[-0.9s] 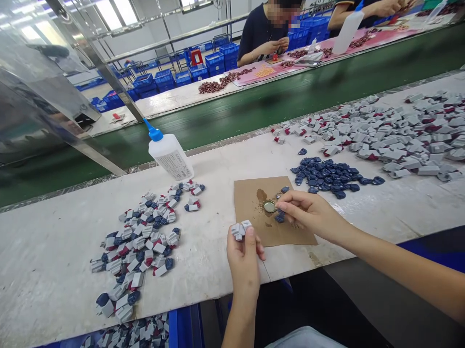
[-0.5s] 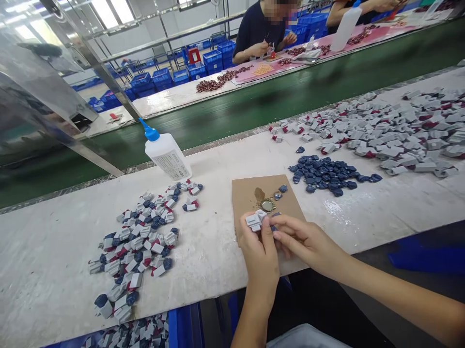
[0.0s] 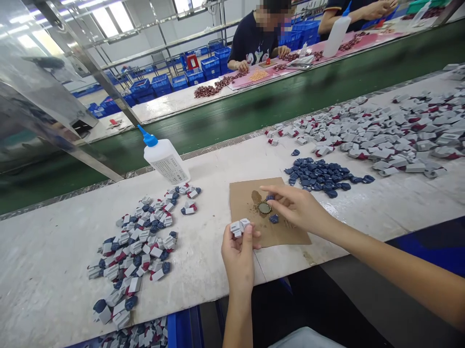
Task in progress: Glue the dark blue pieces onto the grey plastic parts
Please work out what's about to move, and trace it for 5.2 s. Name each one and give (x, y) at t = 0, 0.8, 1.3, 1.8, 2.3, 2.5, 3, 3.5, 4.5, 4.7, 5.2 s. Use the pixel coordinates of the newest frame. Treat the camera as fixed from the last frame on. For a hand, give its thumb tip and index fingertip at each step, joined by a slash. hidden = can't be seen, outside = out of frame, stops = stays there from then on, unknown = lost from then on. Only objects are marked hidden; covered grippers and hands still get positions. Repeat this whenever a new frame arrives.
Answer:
grey plastic part: (239, 227) (245, 235) (253, 238) (217, 237) hidden hidden hidden hidden hidden hidden hidden
dark blue piece: (270, 198) (261, 222) (262, 234) (227, 229) hidden hidden hidden hidden hidden hidden hidden
grey plastic part: hidden hidden hidden hidden hidden hidden hidden (283, 196) (244, 239) (247, 239) (272, 259)
dark blue piece: hidden hidden hidden hidden hidden hidden hidden (337, 192) (280, 219) (283, 229) (292, 257)
left hand: (249, 224)/(247, 224) (259, 235)/(255, 236) (266, 240)/(262, 237) (226, 232)/(224, 223) (274, 191)/(268, 174) (307, 151)/(298, 138) (344, 152)/(339, 143) (288, 190)/(286, 179) (253, 240)/(248, 228) (263, 238)/(254, 228) (290, 257)/(287, 252)
right hand: (271, 203)/(262, 197) (266, 219)/(259, 217) (267, 233)/(265, 235) (297, 191)/(285, 187) (335, 192)/(330, 190) (349, 195)/(334, 190) (353, 195)/(337, 189) (345, 197)/(332, 193) (277, 222)/(273, 214) (276, 232)/(265, 223) (288, 267)/(259, 244)

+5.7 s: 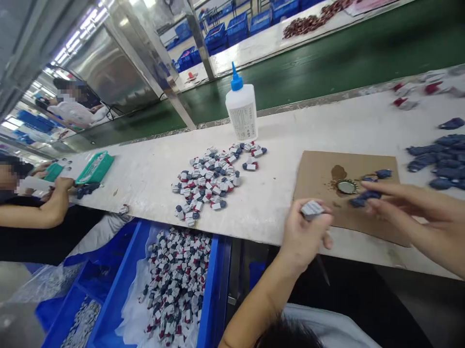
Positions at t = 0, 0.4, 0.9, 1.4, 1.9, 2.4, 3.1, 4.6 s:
grey plastic part: (312, 210) (305, 209) (322, 223) (320, 224) (330, 231) (332, 228) hidden hidden
dark blue piece: (369, 196) (365, 179) (369, 177) (355, 218) (361, 230) (355, 229) (251, 190) hidden
left hand: (334, 213)/(326, 206) (312, 215)/(298, 202) (336, 232)/(318, 220) (338, 234)/(326, 223) (338, 241)/(336, 225) (343, 239)/(332, 229) (242, 175)/(250, 185) (454, 94)/(434, 77)
right hand: (380, 200)/(371, 181) (372, 183)/(355, 177) (372, 187)/(362, 176) (367, 225)/(354, 217) (379, 240)/(372, 242) (359, 234)/(354, 234) outside outside

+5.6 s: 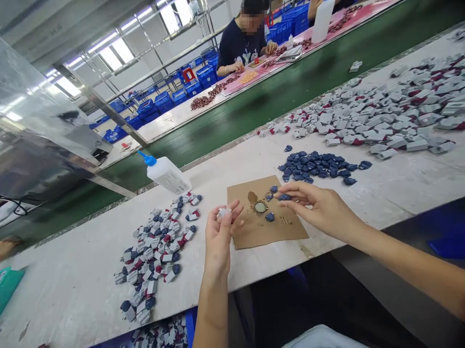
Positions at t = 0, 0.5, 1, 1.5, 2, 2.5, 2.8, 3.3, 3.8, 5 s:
small grey and red plastic part: (224, 213) (234, 228) (234, 230) (230, 215) (239, 190) (246, 169) (249, 159) stops
dark blue piece: (283, 196) (261, 202) (261, 202) (287, 188) (332, 173) (329, 171) (292, 193) (264, 204) (253, 204) (256, 248)
grey plastic part: hidden hidden hidden hidden hidden (283, 130) (244, 204) (226, 240) (228, 242) (247, 249)
left hand: (230, 210)/(227, 207) (228, 230)/(224, 220) (226, 233)/(221, 218) (230, 208)/(226, 202) (283, 136)/(279, 126) (293, 133)/(287, 133) (245, 198)/(248, 193) (229, 240)/(229, 232) (234, 243)/(229, 235) (255, 254)/(249, 249)
right hand: (283, 203)/(275, 192) (263, 205)/(255, 202) (263, 206)/(257, 201) (288, 191)/(282, 186) (331, 174)/(323, 171) (331, 177)/(323, 172) (295, 197)/(284, 195) (266, 206)/(258, 205) (255, 207)/(246, 204) (255, 254)/(262, 253)

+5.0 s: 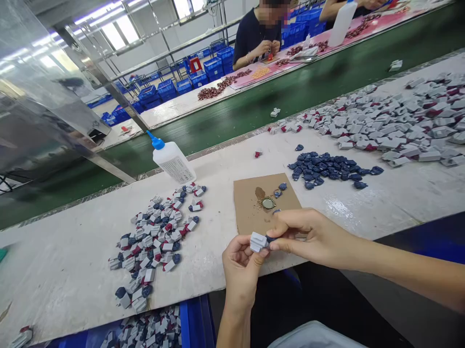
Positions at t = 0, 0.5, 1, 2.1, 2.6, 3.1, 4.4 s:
dark blue piece: (270, 241) (285, 243) hidden (266, 225) hidden hidden hidden
grey plastic part: (258, 242) (272, 237) (286, 243) (255, 227) hidden hidden hidden
grey plastic part: (275, 112) (275, 112) (275, 112) (275, 112) (275, 112) (235, 119) (243, 227)
left hand: (267, 248)/(259, 242) (283, 244)/(274, 238) (293, 249)/(284, 237) (240, 212)/(269, 219) (226, 192)/(219, 175) (225, 130)/(220, 127) (250, 234)/(253, 228)
right hand: (269, 246)/(275, 247) (262, 178)/(246, 211) (288, 190)/(278, 234) (270, 191)/(251, 200) (335, 189)/(332, 181) (373, 179)/(360, 177) (272, 201)/(263, 197)

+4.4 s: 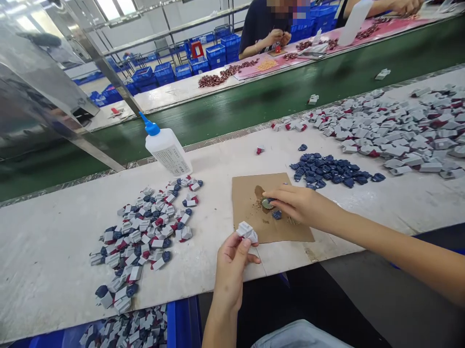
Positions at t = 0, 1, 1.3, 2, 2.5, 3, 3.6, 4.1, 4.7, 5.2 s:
grey plastic part: (247, 232) (261, 245) (263, 244) (268, 223) (217, 222) hidden hidden hidden hidden hidden
dark blue piece: (270, 201) (275, 233) (274, 236) (273, 226) hidden hidden hidden hidden hidden hidden
grey plastic part: (313, 100) (313, 100) (313, 100) (313, 100) (313, 100) (313, 100) (271, 103) (285, 214) (272, 254) (279, 257)
dark blue piece: hidden hidden hidden hidden hidden hidden (328, 168) (313, 185) (285, 217) (287, 239)
left hand: (249, 236)/(252, 230) (276, 250)/(264, 244) (274, 251)/(264, 242) (273, 235)/(265, 235) (208, 239)/(197, 225) (253, 136)/(246, 117) (256, 119)/(249, 115) (245, 218)/(239, 209) (270, 246)/(254, 233) (279, 254)/(259, 237)
right hand: (274, 202)/(264, 196) (282, 239)/(277, 232) (284, 242)/(282, 242) (289, 200)/(278, 211) (326, 175)/(324, 174) (320, 187)/(315, 192) (331, 175)/(327, 165) (276, 201)/(265, 204) (289, 219)/(278, 211) (292, 242)/(283, 236)

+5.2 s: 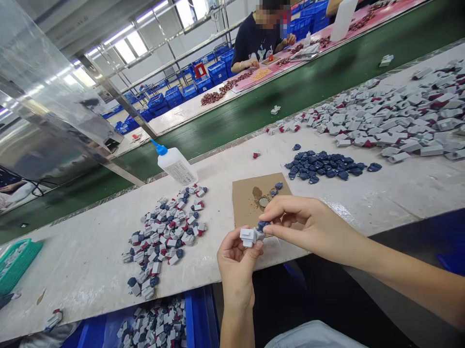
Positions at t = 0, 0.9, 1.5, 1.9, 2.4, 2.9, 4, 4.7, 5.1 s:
grey plastic part: (249, 236) (242, 225) hidden hidden hidden hidden hidden hidden hidden
dark blue piece: (263, 226) (252, 221) hidden hidden hidden hidden hidden hidden hidden
grey plastic part: (275, 109) (275, 109) (275, 109) (275, 109) (253, 112) (272, 125) (234, 222) (242, 229) (248, 222)
dark blue piece: hidden hidden (315, 176) (322, 174) (325, 166) (311, 176) (258, 203) (257, 226) (260, 225)
left hand: (261, 240)/(248, 228) (258, 228)/(254, 211) (201, 210)/(185, 195) (199, 203)/(192, 188) (244, 121)/(239, 120) (226, 156)/(228, 168) (254, 228)/(247, 225) (263, 238)/(251, 230) (264, 233)/(257, 229)
right hand: (266, 228)/(261, 224) (301, 192)/(288, 182) (311, 178)/(317, 175) (324, 174)/(322, 176) (326, 167)/(319, 165) (313, 179)/(304, 175) (258, 203)/(256, 199) (260, 226)/(258, 227) (264, 227)/(263, 228)

